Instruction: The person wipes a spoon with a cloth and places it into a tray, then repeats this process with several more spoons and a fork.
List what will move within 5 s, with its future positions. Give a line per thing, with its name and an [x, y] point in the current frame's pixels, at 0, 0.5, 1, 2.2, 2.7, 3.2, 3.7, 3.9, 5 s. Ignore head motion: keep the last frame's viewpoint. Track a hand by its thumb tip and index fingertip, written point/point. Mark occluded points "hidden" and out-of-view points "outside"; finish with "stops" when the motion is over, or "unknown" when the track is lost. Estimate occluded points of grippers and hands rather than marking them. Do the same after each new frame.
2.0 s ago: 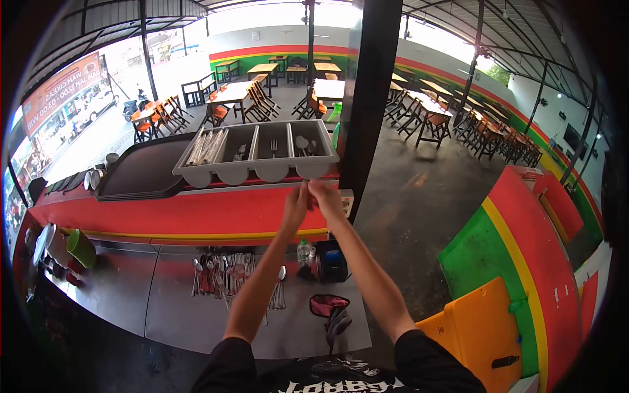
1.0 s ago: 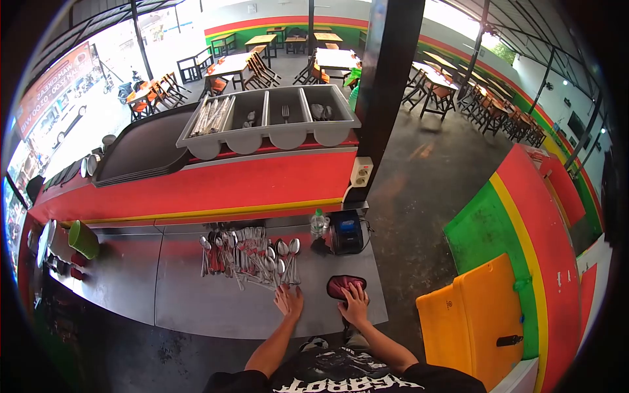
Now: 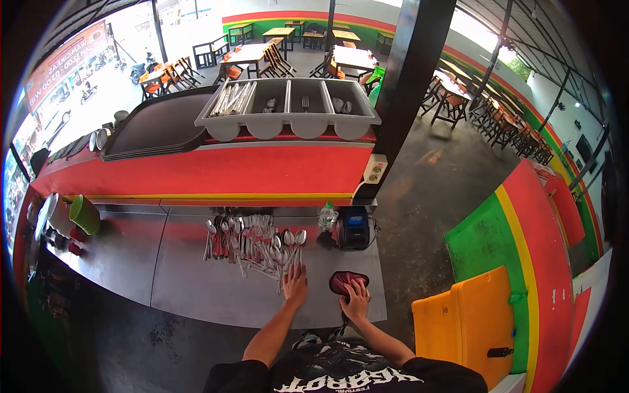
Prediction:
pink and black cloth: [346, 283] [348, 282] [348, 284] [336, 297] [348, 296] [353, 292] [345, 295] [365, 285] [389, 312]
metal spoon: hidden hidden [302, 252] [332, 281] [333, 291] [340, 288] [344, 284] [348, 290] [368, 283]
left hand: [305, 278]/[304, 267] [308, 274]/[306, 268] [304, 268]/[301, 268] [329, 299]/[328, 299] [330, 299]/[330, 301] [332, 300]/[333, 302] [330, 308]/[328, 307] [345, 303]/[346, 306] [360, 304]/[357, 297]
right hand: [343, 297]/[347, 285] [344, 297]/[347, 285] [344, 299]/[347, 287] [333, 295]/[335, 290] [346, 285]/[348, 282] [356, 281]/[356, 279] [340, 295]/[341, 290] [351, 282]/[352, 278] [370, 312]/[370, 307]

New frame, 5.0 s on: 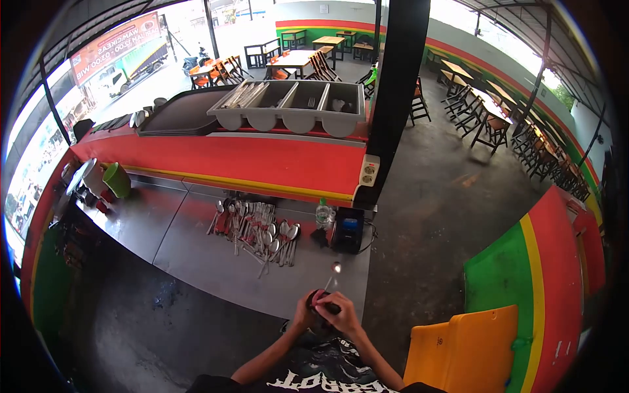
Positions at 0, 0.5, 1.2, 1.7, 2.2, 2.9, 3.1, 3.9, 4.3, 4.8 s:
pink and black cloth: [320, 306] [356, 302] [350, 313] [347, 310] [347, 299] [386, 300] [382, 297] [356, 297] [362, 302] [321, 282]
metal spoon: [331, 280] [344, 305] [365, 286] [342, 278] [352, 285] [369, 303] [367, 283] [360, 288] [358, 293] [340, 252]
left hand: [323, 301]/[322, 294] [335, 313]/[336, 314] [340, 302]/[346, 308] [328, 298]/[334, 302] [335, 303]/[333, 307] [346, 310]/[352, 313] [343, 297]/[351, 300] [342, 303]/[347, 300] [345, 305]/[347, 301] [313, 274]/[322, 271]
right hand: [320, 307]/[321, 303] [366, 284]/[367, 282] [357, 295]/[351, 292] [345, 291]/[343, 292] [344, 292]/[349, 288] [400, 283]/[399, 286] [402, 280]/[400, 282] [359, 286]/[363, 286] [379, 283]/[379, 286] [329, 269]/[324, 268]

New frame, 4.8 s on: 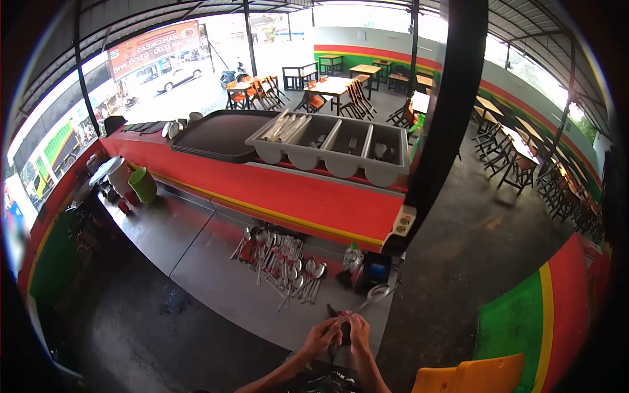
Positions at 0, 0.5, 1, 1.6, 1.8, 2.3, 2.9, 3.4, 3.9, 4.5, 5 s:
pink and black cloth: [342, 326] [321, 331] [316, 313] [316, 313] [316, 313] [316, 313] [330, 323] [323, 316] [314, 309] [315, 309] [338, 319]
metal spoon: [367, 302] [331, 269] [361, 194] [367, 147] [368, 148] [369, 147] hidden hidden hidden hidden hidden
left hand: [339, 323]/[347, 319] [318, 295]/[327, 292] [342, 229]/[347, 230] [365, 144]/[373, 166] [365, 147]/[373, 169] [356, 171]/[362, 191] [290, 312]/[285, 306] [290, 305]/[286, 299] [285, 306]/[281, 299] [285, 302]/[283, 303] [316, 317]/[314, 319]
right hand: [352, 315]/[347, 314] [327, 291]/[325, 290] [348, 216]/[347, 222] [371, 150]/[365, 156] [374, 157]/[374, 155] [363, 181]/[376, 153] [318, 335]/[328, 315] [321, 319]/[328, 307] [318, 305]/[324, 299] [319, 322]/[326, 309] [345, 322]/[353, 312]

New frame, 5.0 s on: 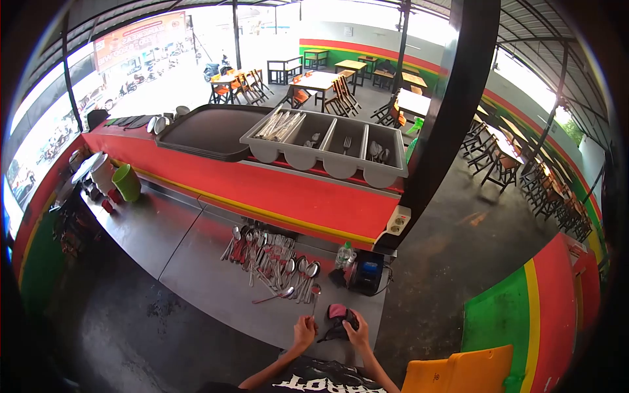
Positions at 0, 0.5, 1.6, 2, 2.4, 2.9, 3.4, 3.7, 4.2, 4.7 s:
pink and black cloth: [338, 319] [348, 339] [365, 343] [354, 355] [358, 353] [348, 364] [287, 385] [287, 385] [301, 383] [288, 388]
metal spoon: [314, 301] [346, 322] [362, 329] [365, 337] [356, 351] [341, 362] [277, 374] [283, 387] [297, 391] [277, 372]
left hand: [314, 318]/[312, 319] [337, 341]/[336, 336] [350, 350]/[350, 349] [349, 362]/[349, 359] [351, 372]/[349, 370] [328, 380]/[323, 373] [268, 391]/[268, 389] [277, 392]/[277, 392] outside [277, 389]/[279, 388]
right hand: [344, 321]/[351, 310] [348, 338]/[351, 326] [371, 340]/[369, 333] [356, 353]/[352, 350] [363, 342]/[361, 342] [357, 347]/[354, 346] [306, 365]/[303, 362] [296, 381]/[299, 374] [309, 375]/[320, 369] [300, 383]/[306, 377]

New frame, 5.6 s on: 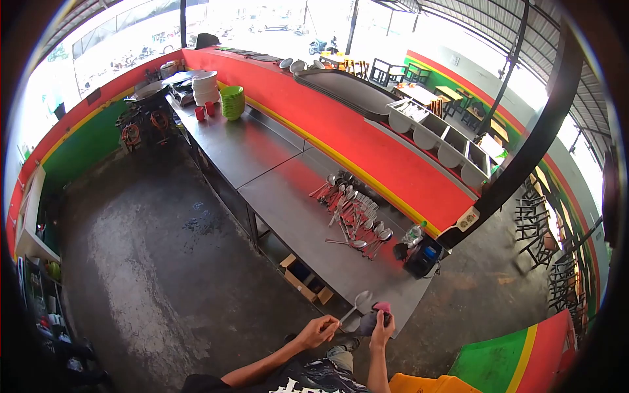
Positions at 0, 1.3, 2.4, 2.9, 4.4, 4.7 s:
pink and black cloth: [376, 316] [313, 328] [302, 329] [294, 331] [324, 321] [335, 314]
metal spoon: [355, 308] [300, 313] [284, 312] [272, 311] [312, 323] [314, 324]
left hand: [338, 325]/[340, 326] [307, 319]/[304, 319] [289, 314]/[293, 317] [275, 310]/[280, 312] [308, 336]/[308, 331] [307, 339]/[308, 334]
right hand: [382, 311]/[382, 310] [307, 332]/[306, 323] [299, 334]/[298, 326] [294, 335]/[292, 325] [315, 323]/[325, 316] [330, 312]/[340, 308]

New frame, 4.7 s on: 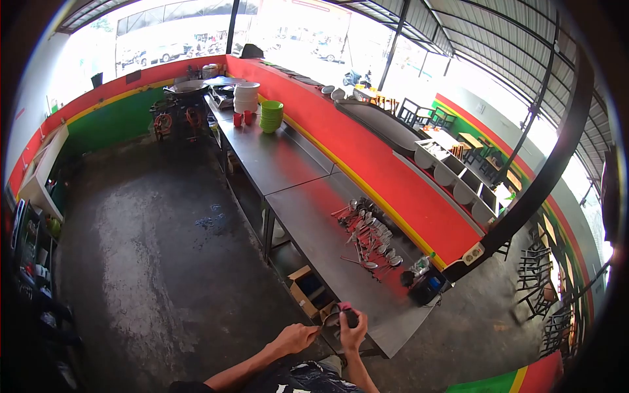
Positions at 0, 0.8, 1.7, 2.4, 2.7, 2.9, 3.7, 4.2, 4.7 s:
pink and black cloth: [346, 316] [331, 330] [337, 330] [336, 334] [340, 334] [350, 334] [338, 319] [368, 328] [400, 297]
metal spoon: [326, 322] [331, 316] [339, 316] [338, 320] [337, 324] [346, 319] [330, 330] [360, 324] [372, 307]
left hand: [317, 336]/[318, 332] [320, 322]/[328, 331] [324, 332]/[324, 332] [320, 336]/[320, 333] [321, 337]/[319, 340] [328, 332]/[330, 340] [323, 335]/[325, 336] [340, 335]/[342, 343] [355, 318]/[358, 327]
right hand: [343, 314]/[352, 312] [338, 322]/[330, 315] [344, 318]/[339, 311] [346, 320]/[341, 313] [356, 318]/[348, 313] [367, 316]/[356, 314] [336, 318]/[338, 318] [374, 316]/[373, 314] [398, 306]/[407, 296]

